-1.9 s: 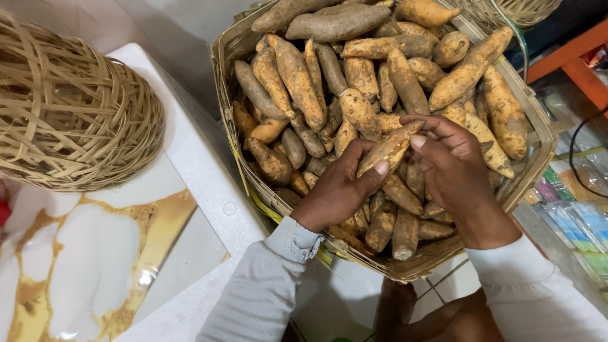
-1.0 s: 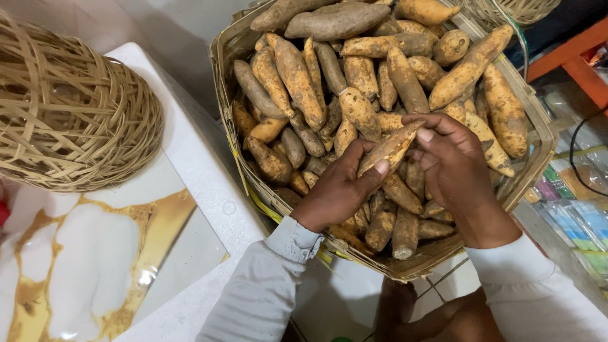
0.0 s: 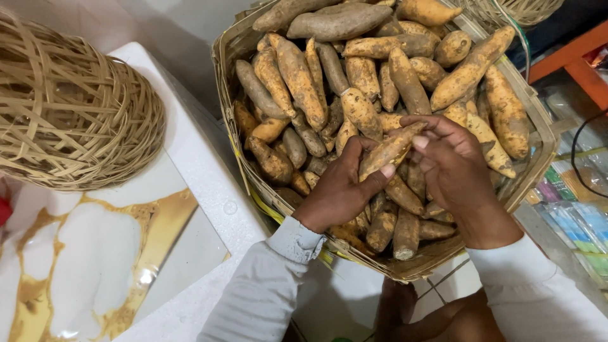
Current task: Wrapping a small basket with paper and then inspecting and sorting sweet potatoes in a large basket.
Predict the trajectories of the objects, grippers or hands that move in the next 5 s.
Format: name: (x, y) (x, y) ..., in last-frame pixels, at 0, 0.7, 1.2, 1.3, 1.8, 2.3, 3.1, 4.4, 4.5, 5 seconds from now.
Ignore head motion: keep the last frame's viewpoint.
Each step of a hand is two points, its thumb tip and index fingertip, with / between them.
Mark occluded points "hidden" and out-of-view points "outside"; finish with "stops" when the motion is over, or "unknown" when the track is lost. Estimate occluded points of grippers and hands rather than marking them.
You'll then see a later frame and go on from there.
left hand: (395, 173)/(381, 153) (387, 161)/(378, 152) (386, 159)/(376, 151) (382, 159)/(372, 147) (386, 165)/(380, 157) (388, 164)/(383, 157) (376, 149)/(388, 149) (375, 155)/(382, 164) stops
right hand: (414, 141)/(405, 117) (431, 115)/(418, 131) (419, 136)/(408, 135) (424, 124)/(404, 138) (404, 144)/(409, 137) (431, 122)/(414, 137) (395, 150)/(391, 138) (395, 158)/(394, 140) (397, 152)/(393, 139) (405, 142)/(399, 138)

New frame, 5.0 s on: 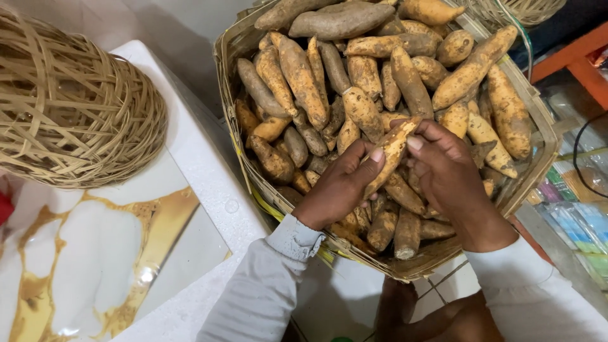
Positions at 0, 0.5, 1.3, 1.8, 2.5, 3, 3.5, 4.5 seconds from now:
right hand: (408, 141)/(402, 136) (405, 148)/(401, 135) (422, 123)/(405, 136) (393, 153)/(392, 135) (399, 148)/(398, 138) (420, 135)/(419, 127) (410, 138)/(408, 130) (421, 127)/(412, 137)

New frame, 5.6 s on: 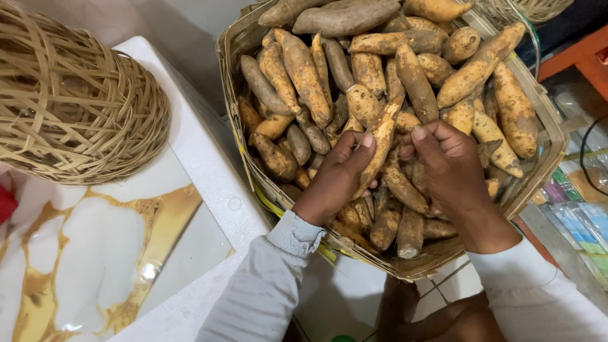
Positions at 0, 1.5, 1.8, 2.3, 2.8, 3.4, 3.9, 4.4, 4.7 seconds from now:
tapered orange sweet potato with dirt patches: (380, 144) (392, 152) (392, 152) (393, 151) (394, 151) (393, 152) (395, 152) (396, 152) (391, 148)
left hand: (363, 136)/(370, 145) (381, 147)/(390, 157) (382, 147)/(389, 158) (379, 150)/(389, 160) (381, 150)/(389, 159) (380, 151)/(388, 159) (381, 151)/(388, 161) (379, 153)/(386, 161) (382, 148)/(384, 157)
right hand: (421, 127)/(410, 137) (397, 158)/(393, 136) (401, 152)/(393, 133) (411, 140)/(402, 139) (403, 143)/(401, 131) (413, 142)/(408, 142) (416, 136)/(413, 141) (412, 137)/(414, 131) (434, 127)/(431, 119)

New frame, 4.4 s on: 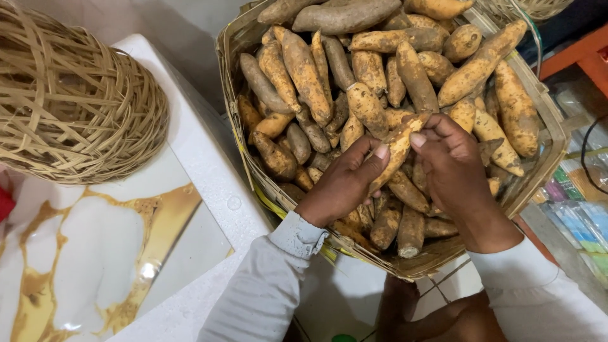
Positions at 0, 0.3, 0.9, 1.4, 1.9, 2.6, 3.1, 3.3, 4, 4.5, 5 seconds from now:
tapered orange sweet potato with dirt patches: (396, 152) (391, 148) (388, 146) (389, 147) (393, 150) (394, 151) (395, 152) (395, 152) (398, 149) (395, 144) (375, 129)
left hand: (380, 153)/(386, 161) (382, 148)/(384, 157) (379, 143)/(380, 158) (376, 146)/(385, 155) (384, 146)/(395, 157) (382, 145)/(394, 160) (384, 146)/(394, 161) (386, 149)/(394, 160) (387, 149)/(390, 159) (383, 145)/(387, 163) (367, 134)/(371, 147)
right hand: (412, 137)/(415, 131) (434, 127)/(432, 119) (417, 133)/(419, 123) (419, 125)/(418, 148) (405, 145)/(401, 131) (417, 139)/(413, 140) (409, 139)/(411, 126) (425, 126)/(412, 136) (423, 132)/(412, 127) (416, 136)/(418, 139) (396, 121)/(395, 125)

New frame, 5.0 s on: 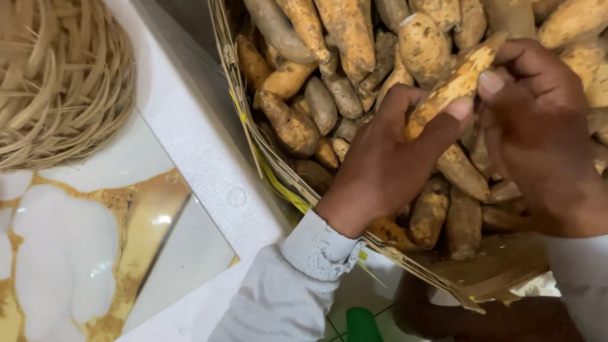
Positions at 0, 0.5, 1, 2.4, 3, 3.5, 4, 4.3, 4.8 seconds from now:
tapered orange sweet potato with dirt patches: (453, 89) (464, 86) (459, 83) (450, 100) (446, 97) (424, 73) (440, 69) (440, 80) (439, 82)
left hand: (465, 104)/(442, 117) (450, 104)/(452, 105) (457, 100)/(449, 110) (480, 119)/(431, 104) (474, 119)/(428, 101) (458, 98)/(416, 87) (480, 109)/(426, 70) (457, 136)/(446, 43) (462, 132)/(442, 95)
right hand: (483, 76)/(479, 82) (525, 49)/(494, 33) (487, 77)/(490, 51) (490, 73)/(485, 53) (513, 49)/(494, 34) (495, 50)/(476, 81) (486, 59)/(472, 103) (408, 83)/(411, 86) (452, 76)/(452, 73)

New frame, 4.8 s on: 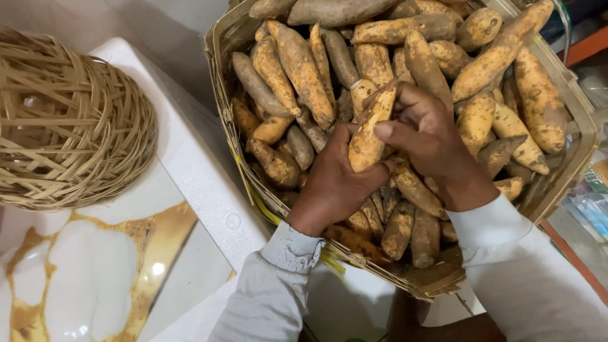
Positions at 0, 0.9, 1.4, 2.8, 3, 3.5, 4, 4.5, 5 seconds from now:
left hand: (390, 161)/(377, 136) (390, 151)/(375, 134) (390, 149)/(369, 132) (381, 148)/(369, 133) stops
right hand: (377, 124)/(380, 122) (412, 80)/(386, 91) (394, 107)/(382, 81) (377, 127)/(374, 111) (385, 116)/(384, 117) (383, 117)/(383, 116) (382, 120)/(373, 104) (384, 124)/(372, 103) (393, 103)/(388, 102)

